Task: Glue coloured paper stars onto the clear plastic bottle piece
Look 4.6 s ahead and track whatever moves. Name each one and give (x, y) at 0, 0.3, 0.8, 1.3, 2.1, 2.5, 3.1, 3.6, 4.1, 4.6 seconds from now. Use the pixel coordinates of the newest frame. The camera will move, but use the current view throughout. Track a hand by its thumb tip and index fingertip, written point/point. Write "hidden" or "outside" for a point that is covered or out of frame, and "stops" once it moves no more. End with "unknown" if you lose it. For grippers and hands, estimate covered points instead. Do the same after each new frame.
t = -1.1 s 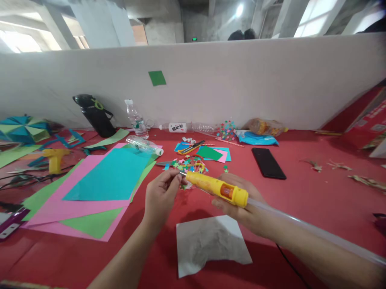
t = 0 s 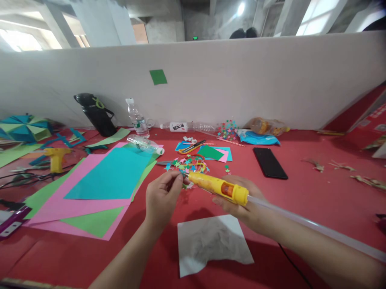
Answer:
yellow hot glue gun: (220, 187) (219, 187) (219, 187) (213, 204) (208, 219) stops
small blue paper star: (183, 173) (183, 173) (183, 173) (170, 165) (203, 189) (201, 191) (200, 189) (200, 188) (199, 187) hidden
left hand: (181, 176)/(186, 181) (180, 176)/(186, 180) (180, 176)/(187, 180) (166, 169)/(171, 172) (202, 188)/(202, 195) (200, 189)/(201, 201) (192, 190)/(198, 185) (192, 190)/(198, 183) (192, 187)/(198, 184) (193, 187)/(198, 187)
right hand: (214, 197)/(223, 202) (214, 196)/(225, 203) (212, 197)/(225, 202) (215, 212)/(216, 209) (211, 191)/(209, 194) (210, 196)/(205, 199) (204, 184)/(204, 189) (206, 186)/(205, 190) (206, 186)/(203, 189) (205, 186)/(202, 189)

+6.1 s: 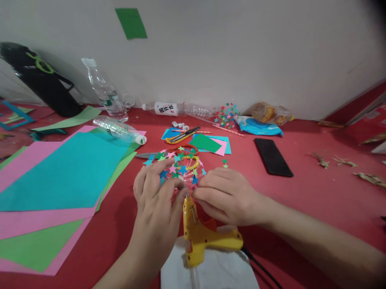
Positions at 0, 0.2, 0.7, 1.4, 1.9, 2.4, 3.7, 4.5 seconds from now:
left hand: (179, 188)/(184, 187) (179, 189)/(183, 189) (174, 190)/(180, 190) (180, 192)/(187, 184) (151, 165)/(151, 151) (157, 162)/(153, 152) (163, 165)/(153, 152) (161, 164)/(151, 151)
right hand: (199, 195)/(199, 201) (199, 196)/(198, 201) (199, 198)/(196, 201) (194, 189)/(189, 187) (192, 196)/(186, 192) (189, 193)/(185, 190) (196, 197)/(189, 187) (204, 168)/(199, 158)

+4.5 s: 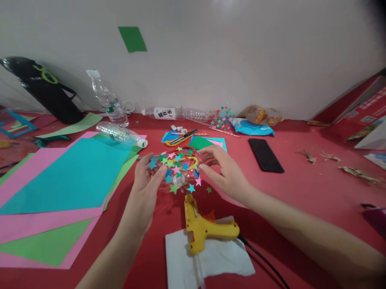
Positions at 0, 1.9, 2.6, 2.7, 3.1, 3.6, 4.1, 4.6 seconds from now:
clear plastic bottle piece with paper stars: (179, 168) (176, 168) (177, 171) (177, 170) (179, 170) (179, 169) (172, 177) (172, 177)
right hand: (202, 166)/(198, 157) (190, 179)/(192, 183) (201, 170)/(196, 168) (201, 166)/(199, 161) (194, 169)/(192, 159) (218, 188)/(218, 191) (217, 187)/(216, 192) (195, 202)/(195, 204)

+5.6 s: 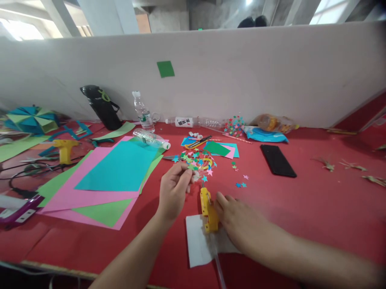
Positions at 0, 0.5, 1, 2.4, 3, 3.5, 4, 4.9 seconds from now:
yellow hot glue gun: (210, 213) (228, 180) (231, 174) (229, 175) (229, 175) (229, 179) (210, 213) (214, 211)
small light green paper star: (191, 167) (179, 158) (188, 163) (189, 162) (189, 162) (179, 162) (186, 161) (216, 183)
left hand: (191, 170)/(192, 178) (179, 161)/(182, 165) (188, 167)/(189, 172) (189, 169)/(193, 172) (189, 169)/(192, 173) (177, 165)/(180, 167) (186, 165)/(188, 170) (201, 176)/(202, 181)
right hand: (231, 217)/(217, 213) (219, 188)/(229, 190) (221, 185)/(219, 183) (218, 185)/(220, 187) (218, 186)/(218, 184) (223, 188)/(230, 189) (222, 210)/(215, 208) (223, 181)/(221, 183)

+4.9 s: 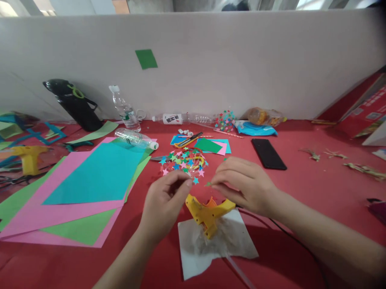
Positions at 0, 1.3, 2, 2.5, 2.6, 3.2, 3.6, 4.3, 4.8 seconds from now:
small blue paper star: (195, 181) (199, 183) (199, 185) (201, 186) (201, 186) (199, 184) stops
small light green paper star: (209, 185) (191, 174) (191, 175) hidden hidden hidden hidden (190, 176) (190, 175)
left hand: (191, 180)/(193, 185) (192, 175)/(194, 170) (191, 176)/(196, 170) (192, 177)/(196, 170) (191, 177)/(196, 170) (190, 177)/(195, 173) (191, 176)/(196, 172) (191, 175)/(195, 173) (190, 176)/(194, 170)
right hand: (215, 184)/(213, 187) (202, 169)/(199, 174) (201, 173)/(201, 176) (200, 173)/(200, 175) (200, 173)/(199, 175) (200, 172)/(198, 172) stops

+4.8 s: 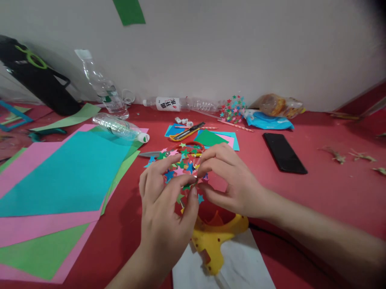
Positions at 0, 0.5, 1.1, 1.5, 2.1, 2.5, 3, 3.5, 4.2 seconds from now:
clear plastic bottle piece with paper stars: (183, 165) (182, 165) (181, 166) (181, 166) (180, 165) (182, 165) (181, 165) (181, 170) (180, 173)
small blue paper star: (200, 198) (200, 196) (198, 197) (197, 198) (194, 198) (193, 198) (190, 202) (178, 205) (178, 206)
small light green paper star: (189, 186) (187, 186) hidden hidden hidden (189, 181) (188, 183) (181, 181) (174, 191)
left hand: (189, 187)/(195, 180) (189, 186)/(197, 176) (188, 186)/(197, 183) (190, 185)/(194, 186) (185, 180)/(190, 184) (186, 181)/(191, 180) (181, 182)/(186, 181) (171, 174)/(180, 172) unknown
right hand: (201, 182)/(199, 180) (201, 179)/(202, 185) (201, 181)/(200, 184) (203, 182)/(199, 185) (200, 183)/(195, 186) (200, 181)/(196, 181) (198, 188)/(193, 183) (196, 195)/(189, 190) (201, 184)/(189, 181)

